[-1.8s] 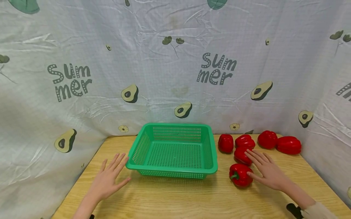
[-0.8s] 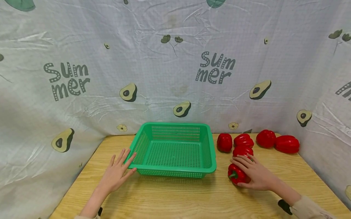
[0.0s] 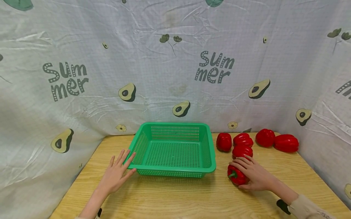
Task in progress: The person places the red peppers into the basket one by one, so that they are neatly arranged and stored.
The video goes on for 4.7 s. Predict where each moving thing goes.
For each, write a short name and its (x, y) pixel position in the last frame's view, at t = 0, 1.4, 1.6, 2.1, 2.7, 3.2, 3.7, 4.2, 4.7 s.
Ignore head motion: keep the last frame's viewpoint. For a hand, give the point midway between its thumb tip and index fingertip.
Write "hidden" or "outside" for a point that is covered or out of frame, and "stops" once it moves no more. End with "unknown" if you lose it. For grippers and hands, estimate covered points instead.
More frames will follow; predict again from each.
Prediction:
red bell pepper: (239, 174) (234, 158) (232, 155) (225, 145) (216, 138) (211, 137) (205, 133) (200, 134) (198, 136)
right hand: (232, 176) (228, 159) (226, 155) (219, 145) (210, 138) (207, 137) (199, 133) (194, 134) (192, 136)

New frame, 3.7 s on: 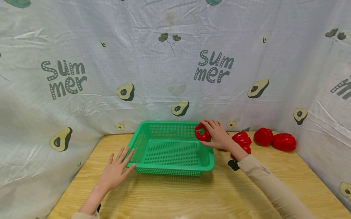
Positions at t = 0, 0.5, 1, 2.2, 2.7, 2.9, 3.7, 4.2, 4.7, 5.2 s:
red bell pepper: (203, 132) (199, 133) (197, 135) (194, 137) stops
right hand: (197, 132) (193, 133) (191, 135) (189, 137) (189, 138) (189, 138) (189, 136) (193, 140) (202, 149) (216, 153)

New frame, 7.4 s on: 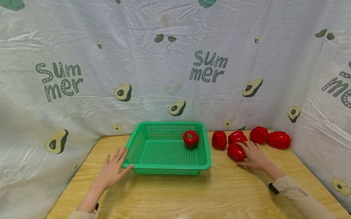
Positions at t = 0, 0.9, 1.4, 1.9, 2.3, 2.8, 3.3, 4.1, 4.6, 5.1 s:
red bell pepper: (237, 152) (237, 153) (237, 155) (237, 156) (237, 155) (231, 153) (222, 148) (209, 142) (197, 144) (195, 146)
right hand: (234, 154) (235, 154) (235, 156) (234, 156) (232, 155) (225, 152) (216, 147) (201, 140) (190, 143) (187, 145)

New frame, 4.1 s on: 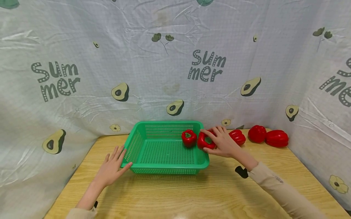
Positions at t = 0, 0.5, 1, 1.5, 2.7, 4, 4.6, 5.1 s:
red bell pepper: (207, 141) (195, 143) (193, 145) (192, 147) (190, 150) stops
right hand: (199, 140) (188, 143) (186, 145) (185, 146) (183, 149) (229, 137) (232, 139) (235, 139)

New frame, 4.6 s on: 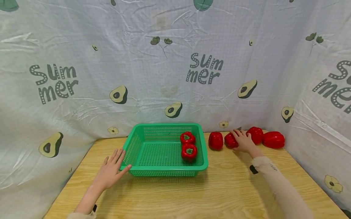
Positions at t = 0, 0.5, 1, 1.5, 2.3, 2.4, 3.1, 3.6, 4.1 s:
red bell pepper: (234, 140) (234, 140) (234, 144) (236, 146) (229, 146) (227, 146) (210, 138) (192, 130) (177, 126)
right hand: (229, 140) (232, 140) (233, 144) (233, 146) (225, 146) (222, 146) (204, 137) (186, 128) (171, 123)

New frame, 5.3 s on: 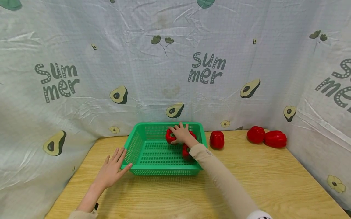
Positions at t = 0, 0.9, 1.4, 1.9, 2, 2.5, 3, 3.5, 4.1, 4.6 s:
right hand: (167, 135) (171, 137) (172, 136) (176, 130) (180, 130) (198, 134) (221, 142) (222, 140) (216, 138) (219, 142)

